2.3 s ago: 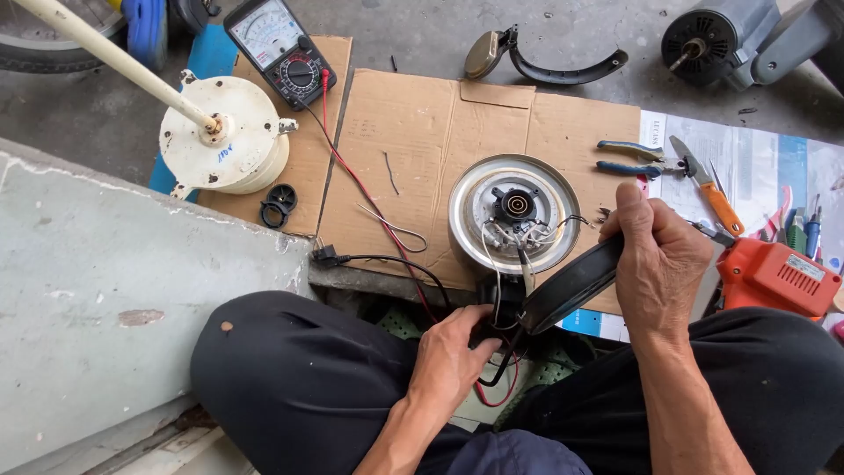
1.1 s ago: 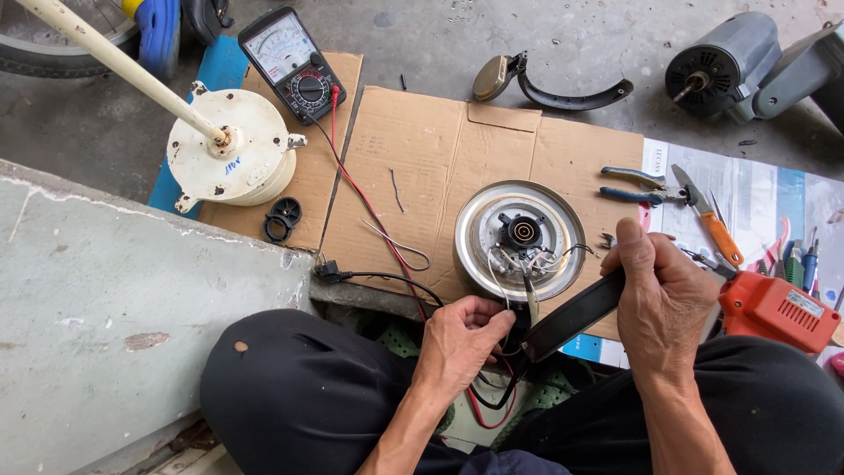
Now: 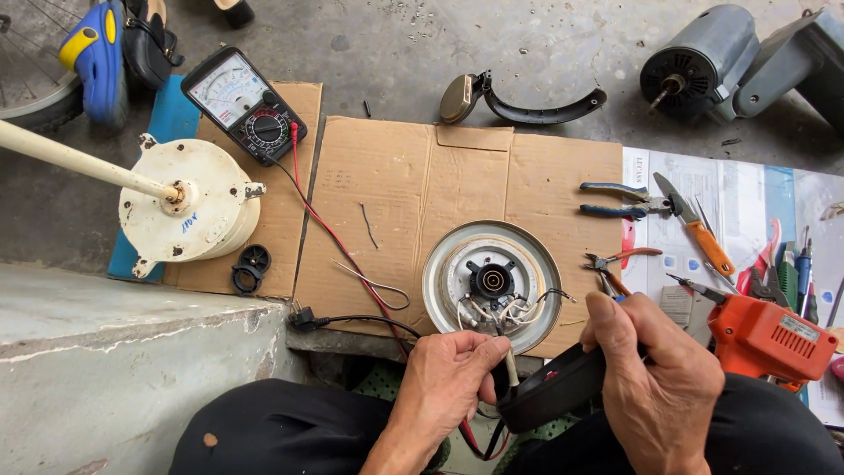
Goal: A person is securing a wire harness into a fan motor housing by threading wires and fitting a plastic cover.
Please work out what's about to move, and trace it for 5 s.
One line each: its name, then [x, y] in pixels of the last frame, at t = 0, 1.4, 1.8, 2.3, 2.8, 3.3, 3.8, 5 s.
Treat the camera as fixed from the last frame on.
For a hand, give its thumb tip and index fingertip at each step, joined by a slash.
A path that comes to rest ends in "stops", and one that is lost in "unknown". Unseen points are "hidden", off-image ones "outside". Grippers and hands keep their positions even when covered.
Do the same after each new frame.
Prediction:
round black plastic cover: [561, 387] [558, 432] [504, 424] [480, 401] [487, 412] [503, 416] [492, 406] [474, 419]
white sleeved wire harness: [509, 359] [500, 368] [487, 371] [484, 363] [484, 361] [484, 361] [490, 359] [488, 355]
left hand: [501, 346]/[507, 365] [511, 358]/[507, 386] [491, 365]/[490, 383] [485, 351]/[489, 381] [479, 348]/[500, 351] [476, 344]/[501, 353] [480, 346]/[515, 353] [491, 369]/[499, 379]
right hand: [594, 303]/[591, 345] outside [536, 422]/[531, 435] [498, 401]/[503, 428] [510, 406]/[508, 422] [518, 397]/[519, 400] [505, 393]/[493, 389] [506, 415]/[511, 419]

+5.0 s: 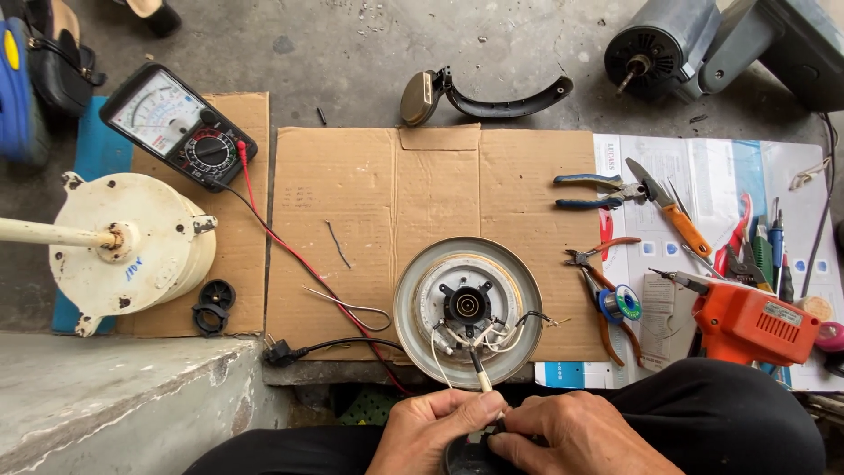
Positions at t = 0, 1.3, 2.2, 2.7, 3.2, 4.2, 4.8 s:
round black plastic cover: [475, 458] [445, 452] [431, 442] [417, 453] [436, 452] outside outside
white sleeved wire harness: [484, 383] [477, 376] [476, 369] [463, 382] [443, 391] [478, 400] [476, 399]
left hand: [488, 407]/[498, 412] [489, 407]/[491, 400] [487, 381]/[490, 392] [467, 360]/[478, 365] [462, 367]/[461, 362] [440, 413]/outside [509, 426]/[482, 433]
right hand: [508, 452]/[513, 453] [494, 450]/[499, 452] [479, 454]/[505, 469] [498, 452]/[477, 465] [481, 467]/[474, 462] outside [475, 471]/[490, 472]

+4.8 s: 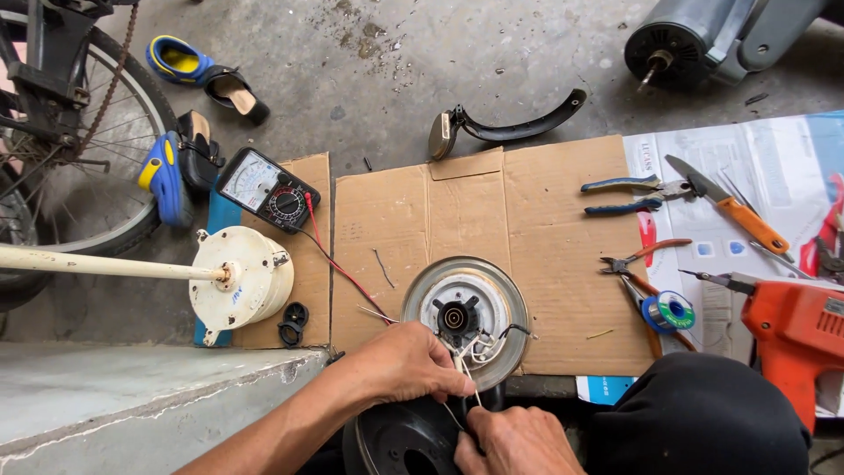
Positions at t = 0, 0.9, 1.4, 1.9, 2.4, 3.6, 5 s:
round black plastic cover: [406, 446] [391, 443] [393, 439] [397, 427] [364, 411] [364, 425] [342, 443]
white sleeved wire harness: [462, 373] [459, 373] [462, 370] [461, 365] [449, 355] [456, 358] [443, 363]
left hand: [469, 391]/[449, 397] [438, 345]/[435, 345] [451, 339]/[439, 341] [422, 308]/[434, 280] [441, 435]/[438, 400] [459, 367]/[453, 359] [442, 388]/[437, 376]
right hand: [473, 442]/[492, 446] [460, 441]/[477, 443] [468, 439]/[482, 434] [465, 428]/[481, 434] [436, 420]/[453, 428] [449, 445]/[462, 446] [460, 391]/[442, 389]

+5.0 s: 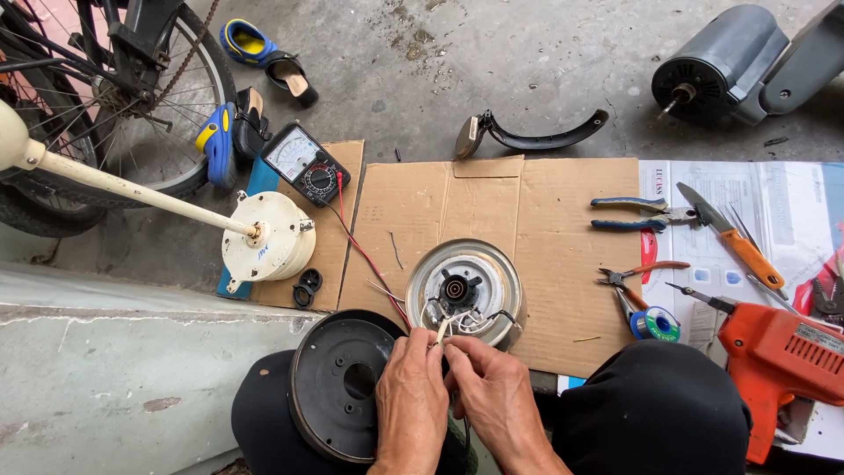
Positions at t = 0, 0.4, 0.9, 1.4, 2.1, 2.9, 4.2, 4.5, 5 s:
left hand: [438, 354]/[436, 344] [438, 349]/[440, 334] [437, 351]/[429, 346] [436, 348]/[435, 338] [443, 342]/[440, 334] [441, 340]/[438, 333] [445, 333]/[436, 332] [447, 331]/[440, 330] [438, 356]/[431, 355]
right hand: [452, 354]/[437, 352] [448, 345]/[430, 355] [455, 347]/[436, 347] [455, 356]/[441, 352] [449, 369]/[442, 349] [441, 388]/[439, 361] [437, 396]/[442, 376] [438, 391]/[443, 367] [446, 373]/[440, 354]

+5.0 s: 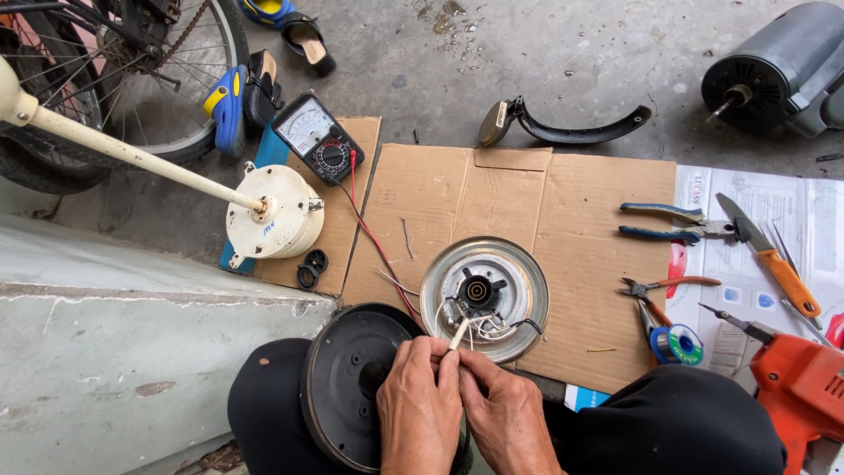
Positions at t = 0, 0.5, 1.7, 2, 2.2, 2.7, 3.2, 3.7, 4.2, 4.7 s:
white sleeved wire harness: [458, 335] [459, 333] [468, 333] [473, 331] [471, 342] [468, 351] [469, 347] [472, 345] [472, 347] [479, 331]
left hand: [453, 360]/[446, 358] [454, 357]/[450, 350] [462, 353]/[463, 333] [474, 351]/[471, 336] [474, 350]/[473, 340] [470, 349]/[470, 342] [470, 350]/[470, 342] [471, 351]/[470, 348] [475, 349]/[472, 344] [478, 334]/[472, 337]
right hand: [461, 378]/[455, 356] [461, 377]/[455, 356] [472, 392]/[470, 352] [471, 389]/[474, 356] [460, 403]/[448, 375] [450, 409]/[444, 387] [450, 408]/[451, 383] [452, 401]/[456, 372] [451, 411]/[453, 379] [469, 405]/[472, 370]

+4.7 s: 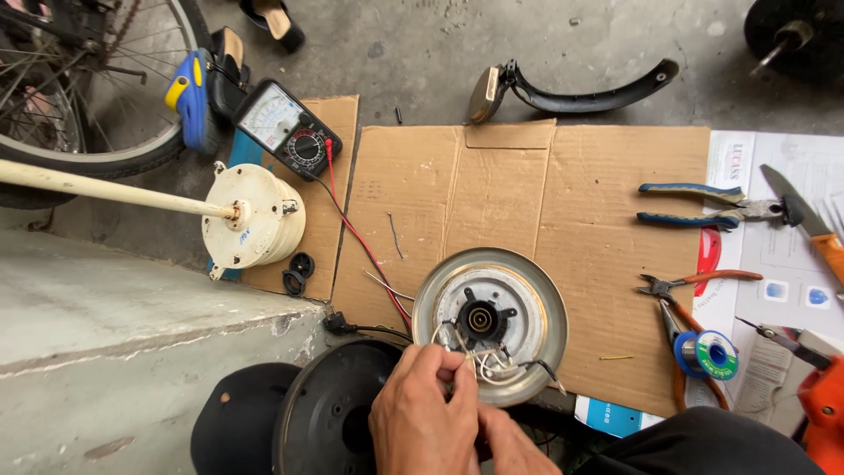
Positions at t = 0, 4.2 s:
right hand: [462, 445]/[463, 405] [435, 473]/[438, 449]

